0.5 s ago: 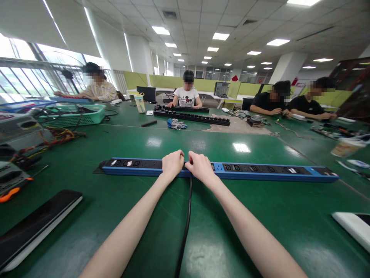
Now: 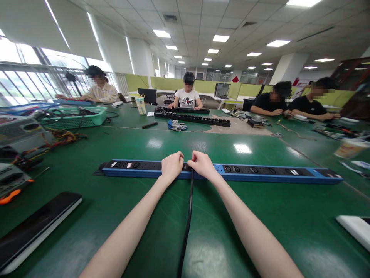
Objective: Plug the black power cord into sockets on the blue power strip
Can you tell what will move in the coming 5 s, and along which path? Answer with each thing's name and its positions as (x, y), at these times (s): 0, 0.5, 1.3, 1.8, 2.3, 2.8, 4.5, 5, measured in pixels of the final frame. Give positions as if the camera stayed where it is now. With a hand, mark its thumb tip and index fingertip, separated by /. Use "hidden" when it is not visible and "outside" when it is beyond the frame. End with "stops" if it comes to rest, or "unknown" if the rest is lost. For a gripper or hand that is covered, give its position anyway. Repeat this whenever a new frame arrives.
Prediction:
black power cord: (190, 212) (203, 214) (223, 216) (223, 215) (222, 217) (222, 215) hidden (257, 219)
left hand: (182, 158)/(183, 157) (182, 157)/(183, 158) (183, 158)/(184, 158) (184, 158)/(184, 158) (211, 164)/(210, 165) (214, 164)/(212, 166) stops

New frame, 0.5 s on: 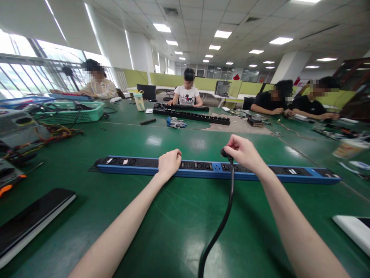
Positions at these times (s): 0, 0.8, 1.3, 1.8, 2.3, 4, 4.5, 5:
black power cord: (199, 212) (219, 215) (219, 214) (218, 216) (219, 214) hidden (254, 218) (253, 219)
left hand: (180, 155)/(181, 155) (181, 155)/(181, 155) (181, 155)/(181, 155) (209, 162)/(208, 163) (212, 163)/(210, 164) stops

